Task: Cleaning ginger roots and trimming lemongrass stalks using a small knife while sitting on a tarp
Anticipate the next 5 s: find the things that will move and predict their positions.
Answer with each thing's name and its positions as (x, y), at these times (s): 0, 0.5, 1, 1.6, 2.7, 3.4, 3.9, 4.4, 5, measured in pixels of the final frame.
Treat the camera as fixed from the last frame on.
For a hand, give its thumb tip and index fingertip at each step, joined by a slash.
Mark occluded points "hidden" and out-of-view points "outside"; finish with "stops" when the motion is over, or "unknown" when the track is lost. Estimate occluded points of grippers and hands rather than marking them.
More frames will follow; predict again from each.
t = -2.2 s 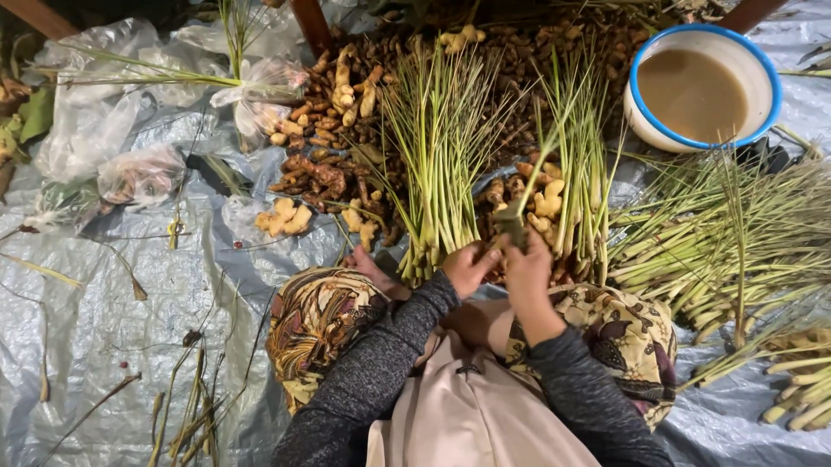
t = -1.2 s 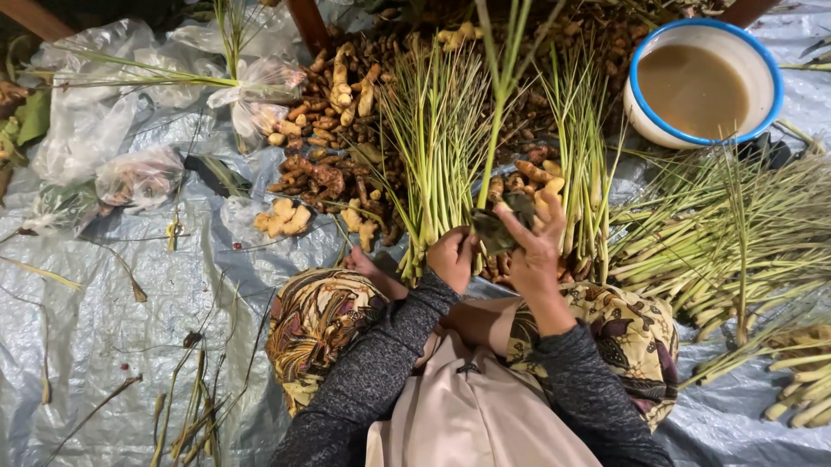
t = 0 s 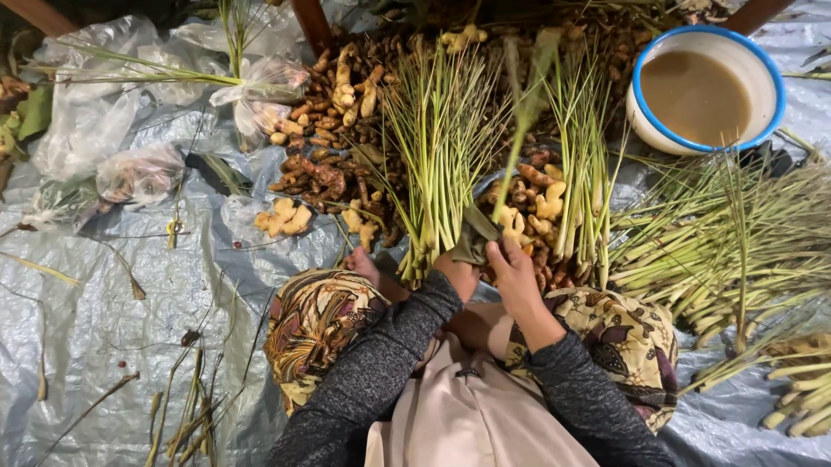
dark green scrubbing cloth: (476, 233) (591, 206) (484, 234) (595, 210) (575, 182) (515, 218) (592, 207) (545, 214) (569, 209)
lemongrass stalk: (518, 143) (581, 230) (569, 195) (582, 227) (566, 206) (543, 168) (496, 133) hidden hidden
left hand: (483, 259)/(476, 264) (514, 278)/(505, 295) (475, 246)/(475, 273) (504, 270)/(500, 285) (508, 261)/(501, 290) (500, 260)/(495, 276) (466, 246)/(461, 253) (443, 249)/(430, 271) (483, 250)/(469, 270)
right hand: (487, 235)/(494, 225) (603, 217)/(592, 218) (497, 246)/(500, 247) (608, 220)/(606, 219) (567, 181)/(568, 184) (516, 222)/(520, 219) (591, 203)/(600, 201) (545, 227)/(561, 225) (553, 220)/(564, 211)

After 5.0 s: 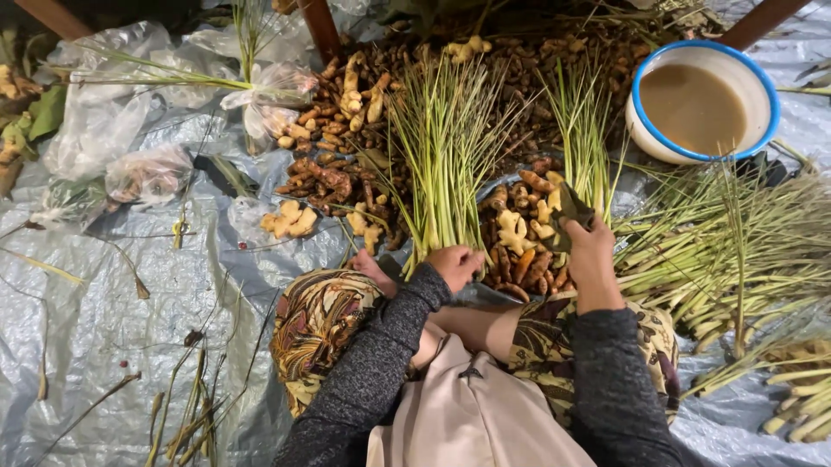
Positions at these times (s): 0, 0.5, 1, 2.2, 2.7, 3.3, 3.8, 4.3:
dark green scrubbing cloth: (570, 214) (494, 236) (558, 223) (575, 209) (489, 235) (592, 208) (497, 228) (577, 203)
lemongrass stalk: hidden (543, 149) (529, 138) (567, 227) (547, 172) (577, 230) (559, 192) (571, 216)
left hand: (486, 253)/(471, 272) (479, 244)/(477, 234) (472, 237)/(471, 230) (494, 270)/(493, 262) (486, 251)/(470, 269) (505, 282)/(494, 275) (488, 247)/(481, 272) (490, 254)/(490, 280)
right hand: (555, 224)/(565, 216) (486, 252)/(490, 241) (517, 238)/(521, 210) (573, 217)/(581, 210) (499, 251)/(494, 246) (590, 228)/(595, 224) (503, 253)/(503, 249) (575, 218)/(573, 218)

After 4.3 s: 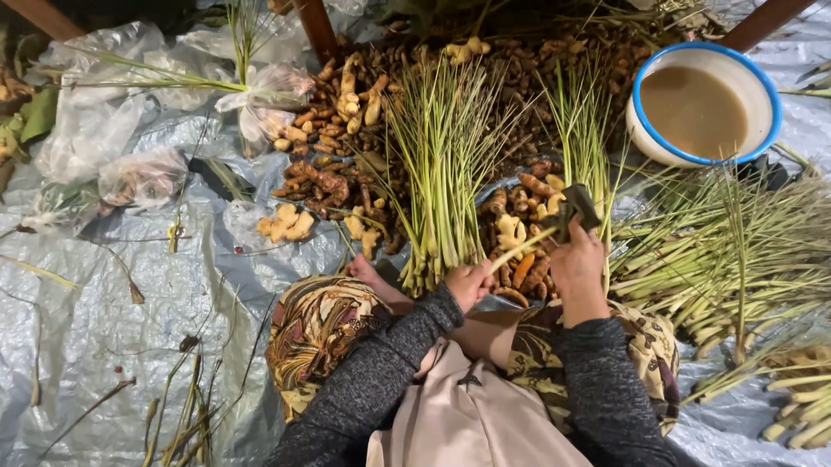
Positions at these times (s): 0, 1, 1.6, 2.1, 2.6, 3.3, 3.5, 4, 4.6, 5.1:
dark green scrubbing cloth: (578, 209) (602, 211) (584, 214) (488, 233) (499, 237) (561, 226) (554, 229) (564, 219) (533, 220) (472, 238)
lemongrass stalk: (571, 222) (580, 236) (555, 224) (486, 154) (541, 162) (421, 138) hidden hidden hidden hidden
lemongrass stalk: hidden hidden hidden hidden hidden hidden hidden (604, 124) (481, 135) (496, 144)
left hand: (489, 260)/(489, 287) (510, 284)/(504, 309) (480, 262)/(483, 269) (464, 245)/(470, 254) (492, 262)/(480, 271) (445, 233)/(438, 238) (428, 240)/(413, 225) (446, 233)/(434, 213) (484, 247)/(477, 247) (480, 251)/(472, 246)
right hand: (576, 224)/(573, 224) (600, 230)/(604, 224) (588, 225)/(576, 238) (499, 252)/(495, 240) (503, 253)/(502, 253) (565, 240)/(576, 240) (552, 249)/(569, 247) (552, 234)/(562, 224) (540, 226)/(555, 220) (489, 252)/(483, 237)

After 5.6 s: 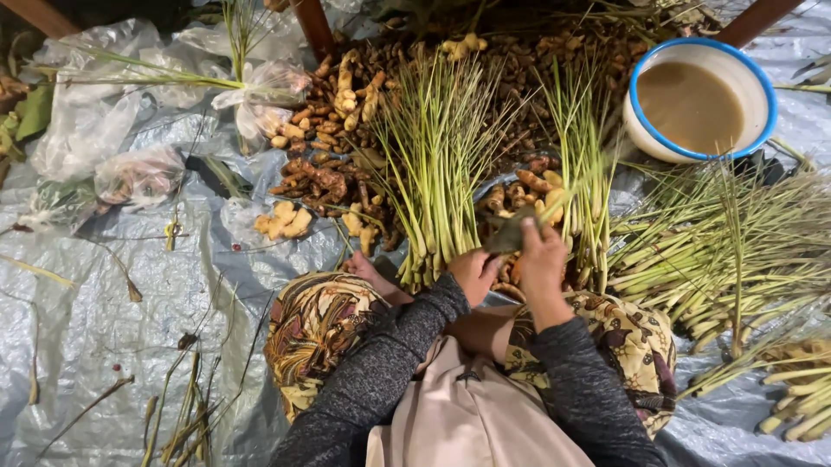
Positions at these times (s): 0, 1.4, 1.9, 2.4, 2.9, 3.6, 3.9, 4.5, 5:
dark green scrubbing cloth: (512, 232) (572, 212) (487, 230) (563, 211) (482, 231) (529, 214) (493, 225) (548, 224) (551, 209)
lemongrass stalk: (558, 204) (568, 222) (552, 154) (561, 221) (538, 178) (552, 202) (537, 166) (421, 165) hidden
left hand: (501, 266)/(495, 265) (496, 267)/(486, 282) (476, 245)/(474, 272) (499, 268)/(496, 286) (475, 244)/(466, 263) (486, 252)/(480, 274) (479, 246)/(483, 267) (434, 230)/(420, 247) (450, 248)/(428, 276)
right hand: (519, 222)/(518, 234) (574, 210)/(577, 213) (481, 236)/(487, 239) (561, 210)/(568, 219) (485, 242)/(489, 235) (530, 220)/(539, 226) (499, 234)/(504, 238) (544, 236)/(558, 239) (541, 220)/(545, 220)

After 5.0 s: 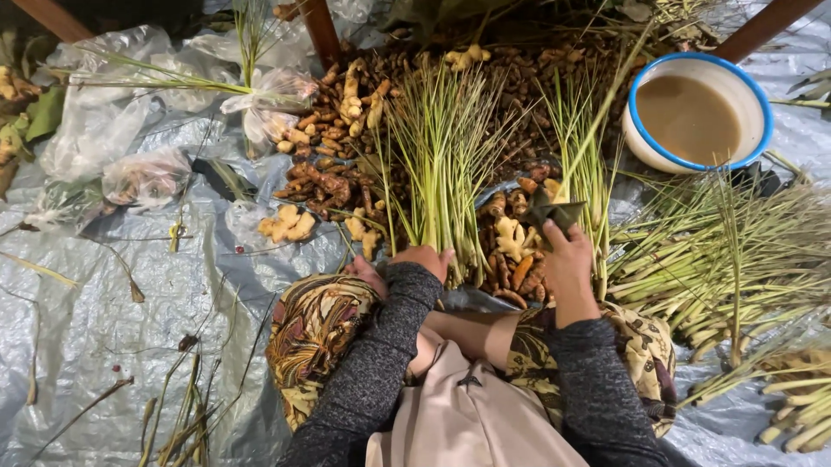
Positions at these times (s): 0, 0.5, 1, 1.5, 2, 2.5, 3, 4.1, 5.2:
dark green scrubbing cloth: (556, 214) (510, 228) (492, 237) (577, 226) (525, 230) (559, 230) (490, 246) (524, 230) (503, 241)
lemongrass stalk: (591, 134) (505, 131) (524, 175) (565, 228) (550, 188) (565, 218) (552, 167) (557, 194) (530, 139)
left hand: (455, 250)/(432, 278) (479, 254)/(474, 254) (476, 253)/(472, 244) (496, 281)/(494, 276) (483, 257)/(481, 255) (493, 266)/(490, 281) (473, 252)/(478, 271) (485, 252)/(482, 276) (474, 240)/(485, 259)
right hand: (546, 224)/(549, 224) (507, 234)/(508, 235) (481, 242)/(489, 258) (559, 218)/(563, 220) (524, 229)/(527, 229) (548, 224)/(556, 230) (476, 255)/(492, 236) (513, 242)/(522, 234) (481, 243)/(489, 237)

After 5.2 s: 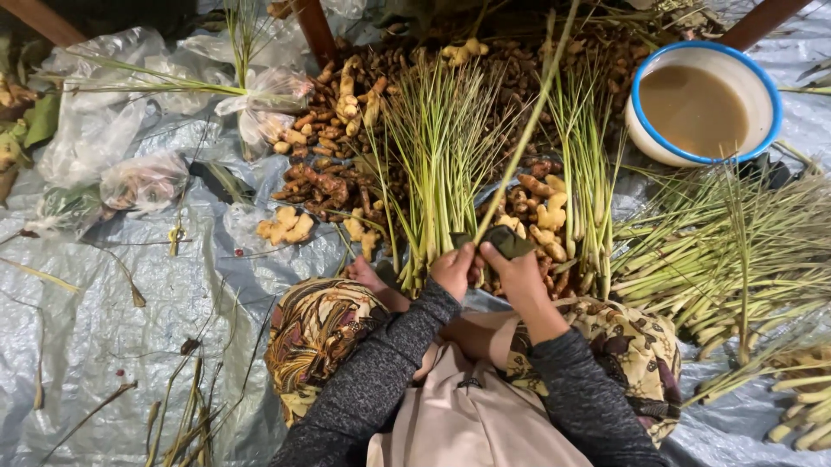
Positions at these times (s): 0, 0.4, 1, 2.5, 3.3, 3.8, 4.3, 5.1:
dark green scrubbing cloth: (500, 243) (567, 221) (563, 218) (584, 237) (490, 254) (603, 218) (484, 247) (570, 226)
lemongrass stalk: (526, 136) (413, 148) hidden hidden hidden hidden hidden hidden
lemongrass stalk: hidden hidden hidden (482, 124) (587, 177) (604, 229) (569, 158) (590, 212)
left hand: (471, 241)/(482, 260) (422, 236)/(440, 245) (465, 259)/(464, 275) (472, 247)/(473, 240) (483, 275)/(487, 257) (505, 287)/(496, 303) (473, 256)/(475, 262) (497, 283)/(498, 302)
right hand: (477, 245)/(486, 238) (555, 226)/(561, 234) (553, 226)/(569, 229) (601, 231)/(591, 246) (495, 257)/(498, 245) (616, 217)/(614, 214) (477, 250)/(484, 248) (571, 219)/(573, 227)

